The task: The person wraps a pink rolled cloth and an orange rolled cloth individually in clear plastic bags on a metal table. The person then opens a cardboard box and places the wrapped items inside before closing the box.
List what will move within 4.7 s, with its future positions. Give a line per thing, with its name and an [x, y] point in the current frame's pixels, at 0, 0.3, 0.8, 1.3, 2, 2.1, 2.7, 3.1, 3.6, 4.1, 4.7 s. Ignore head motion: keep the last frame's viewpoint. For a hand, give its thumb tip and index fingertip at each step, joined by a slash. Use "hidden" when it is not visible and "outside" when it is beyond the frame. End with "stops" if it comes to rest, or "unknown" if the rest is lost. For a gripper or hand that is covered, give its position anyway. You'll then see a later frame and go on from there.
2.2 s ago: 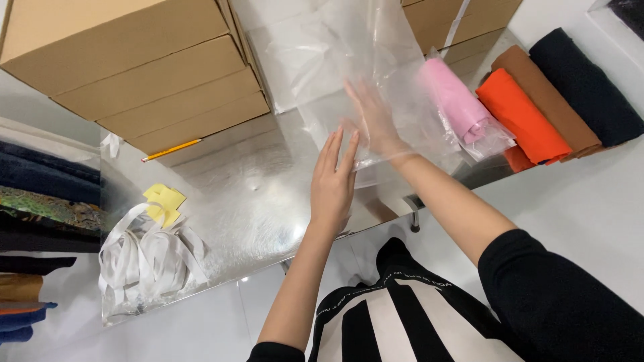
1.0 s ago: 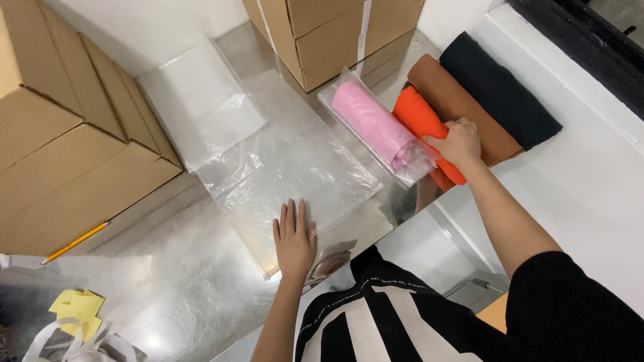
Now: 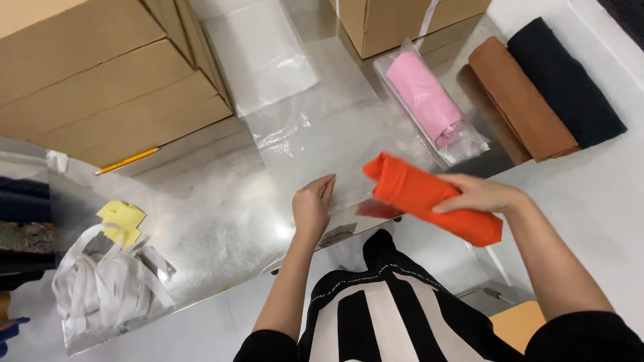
orange rolled cloth: [433, 199] [394, 218] [352, 163] [343, 158] [343, 166] [340, 166] [313, 121] [304, 101] stops
clear plastic bag: [337, 151] [334, 160] [349, 177] [348, 178] [342, 176] [339, 176] [340, 166] [342, 158] [340, 164] [343, 168] [335, 165]
left hand: [333, 182]/[334, 179] [344, 192]/[345, 186] [365, 234]/[367, 229] [285, 227]/[284, 217] [302, 222]/[296, 221] [300, 220]/[288, 213] [309, 231]/[292, 208] [311, 231]/[298, 208] [300, 214]/[299, 213] [296, 216]/[299, 220] [297, 224]/[285, 229]
right hand: [434, 216]/[418, 191] [380, 213]/[377, 206] [345, 154]/[327, 169] [345, 168]/[371, 157] [341, 210]/[330, 180] [336, 213]/[326, 186] [310, 166]/[299, 142] [298, 147]/[287, 119] [369, 171]/[381, 150] [419, 232]/[410, 227] [418, 151]/[411, 153]

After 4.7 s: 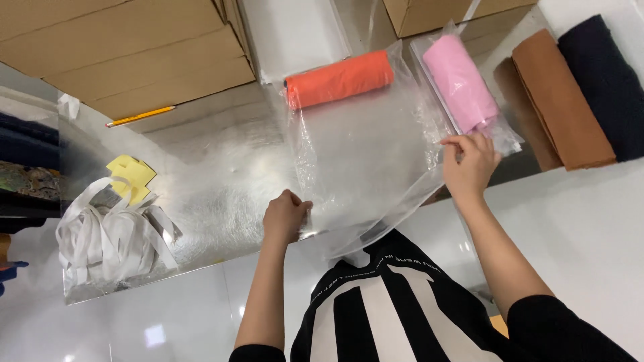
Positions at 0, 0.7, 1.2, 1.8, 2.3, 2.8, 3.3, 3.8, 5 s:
clear plastic bag: [362, 149] [360, 136] [360, 133] [360, 133] [360, 133] [362, 140] [368, 143] [359, 143] [350, 147]
left hand: [312, 205]/[299, 208] [330, 122]/[319, 95] [322, 127]/[314, 108] [323, 121]/[309, 106] [322, 172]/[308, 153] [329, 186]/[318, 164] [408, 223]/[400, 187] [343, 233]/[354, 207] [273, 162]/[275, 157]
right hand: [451, 145]/[444, 146] [364, 102]/[356, 89] [365, 118]/[362, 99] [370, 114]/[366, 96] [403, 155]/[410, 137] [445, 203]/[449, 196] [456, 180]/[455, 175] [449, 204]/[446, 205] [418, 145]/[422, 145]

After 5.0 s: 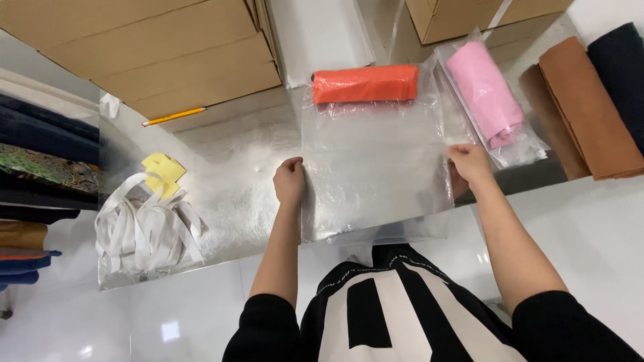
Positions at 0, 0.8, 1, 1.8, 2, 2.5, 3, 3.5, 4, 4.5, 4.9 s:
orange rolled cloth: [364, 84] [364, 84] [367, 73] [373, 60] [373, 78] [372, 134] [378, 150] stops
clear plastic bag: [374, 151] [379, 142] [380, 124] [385, 58] [384, 95] [381, 163] [384, 177] stops
left hand: [298, 164]/[301, 159] [303, 132]/[301, 136] [297, 93]/[298, 95] [298, 46]/[301, 55] [300, 122]/[302, 130] [312, 199]/[304, 211] [323, 194]/[308, 184] [369, 200]/[370, 179] [363, 202]/[358, 177] [350, 202]/[346, 178] [333, 195]/[317, 173]
right hand: [442, 151]/[446, 151] [464, 125]/[461, 126] [472, 86]/[468, 89] [485, 47]/[484, 48] [476, 114]/[474, 115] [459, 197]/[459, 200] [463, 202]/[469, 198] [372, 196]/[361, 181] [382, 200]/[380, 177] [421, 201]/[427, 179] [462, 175]/[467, 160]

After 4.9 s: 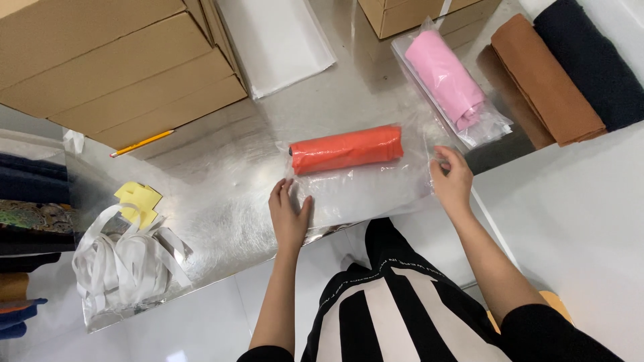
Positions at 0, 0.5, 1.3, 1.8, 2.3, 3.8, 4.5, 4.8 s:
orange rolled cloth: [346, 149] [346, 149] [346, 149] [346, 149] [346, 149] [353, 126] [356, 158] [357, 159]
clear plastic bag: [358, 176] [359, 175] [361, 175] [361, 175] [358, 176] [359, 131] [364, 162] [365, 163]
left hand: [310, 200]/[292, 181] [285, 184]/[284, 181] [287, 183]/[286, 188] [281, 191]/[278, 194] [293, 183]/[291, 184] [294, 154]/[296, 156] [294, 185]/[294, 189] [296, 182]/[295, 184]
right hand: [432, 162]/[435, 147] [423, 157]/[424, 157] [429, 162]/[430, 163] [441, 171]/[447, 168] [431, 168]/[436, 165] [435, 130]/[432, 131] [432, 158]/[431, 163] [435, 157]/[437, 156]

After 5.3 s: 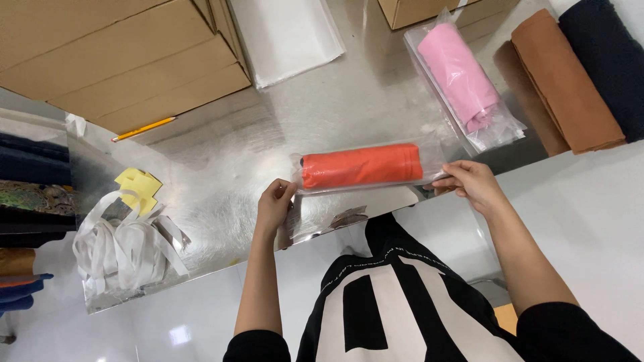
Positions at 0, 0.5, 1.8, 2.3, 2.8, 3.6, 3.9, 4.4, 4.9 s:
orange rolled cloth: [361, 166] [362, 173] [356, 180] [414, 104] [426, 90] stops
clear plastic bag: [368, 169] [370, 174] [361, 181] [416, 110] [431, 115] stops
flat cardboard box with hinged lid: [80, 22] [80, 22] [80, 22] [80, 22] [80, 22] outside outside [94, 30] [176, 123]
left hand: [295, 187]/[295, 191] [294, 196]/[296, 200] [298, 197]/[291, 195] [289, 199]/[287, 197] [291, 201]/[288, 196] [88, 32]/outside outside [120, 109]/[71, 53] [165, 219]/[109, 193]
right hand: [442, 167]/[441, 171] [445, 173]/[453, 165] [377, 193]/[365, 161] [421, 124]/[434, 96] [390, 130]/[390, 100] [264, 15]/outside [267, 21]/[260, 6] outside [247, 30]/[263, 61]

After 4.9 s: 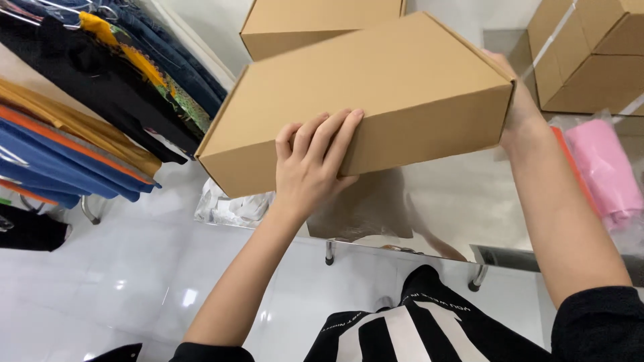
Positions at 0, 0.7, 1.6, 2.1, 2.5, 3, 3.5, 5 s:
orange rolled cloth: [572, 166] [572, 166] [572, 166] [572, 166] [572, 166] [521, 192] [512, 197] [385, 218]
clear plastic bag: [572, 168] [572, 168] [572, 168] [572, 168] [572, 168] [532, 183] [518, 194] [392, 215]
flat cardboard box with hinged lid: [357, 106] [393, 161] [395, 180] [388, 152] [372, 143] stops
left hand: [347, 155]/[359, 113] [393, 200]/[411, 144] [397, 146]/[410, 147] [375, 18]/outside [379, 85]/[387, 65] [407, 197]/[396, 172] [396, 195]/[387, 174] [312, 186]/[316, 170]
right hand: [482, 54]/[479, 78] [516, 139]/[502, 145] [468, 201]/[463, 176] [484, 210]/[466, 194] [548, 182]/[556, 171] [512, 196]/[529, 201] [503, 200]/[548, 188] [581, 158]/[617, 148]

